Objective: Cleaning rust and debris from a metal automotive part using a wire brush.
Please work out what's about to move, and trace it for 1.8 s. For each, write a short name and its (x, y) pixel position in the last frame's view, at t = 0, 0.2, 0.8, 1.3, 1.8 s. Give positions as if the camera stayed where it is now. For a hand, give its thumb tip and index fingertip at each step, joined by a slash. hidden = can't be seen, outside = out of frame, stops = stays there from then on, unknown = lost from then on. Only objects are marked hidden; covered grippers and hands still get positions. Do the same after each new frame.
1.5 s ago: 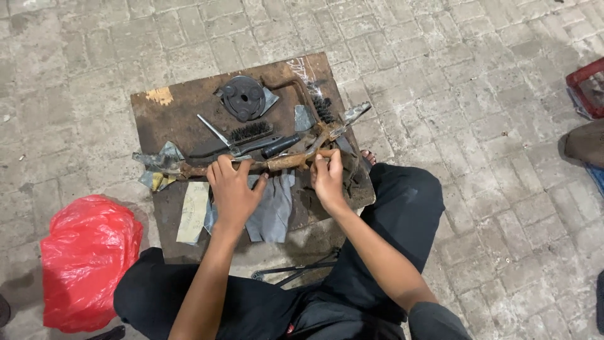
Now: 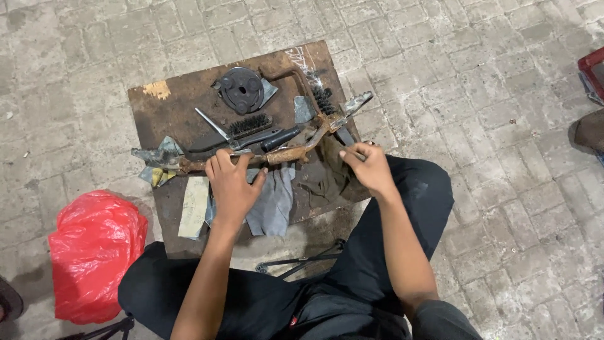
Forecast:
dirty olive-brown rag: (331, 172) (323, 167) (317, 158) (315, 156) (321, 176)
right hand: (344, 152)/(344, 161) (337, 141)/(334, 143) (323, 145)/(321, 140) (309, 153)/(307, 147) (331, 175)/(331, 173)

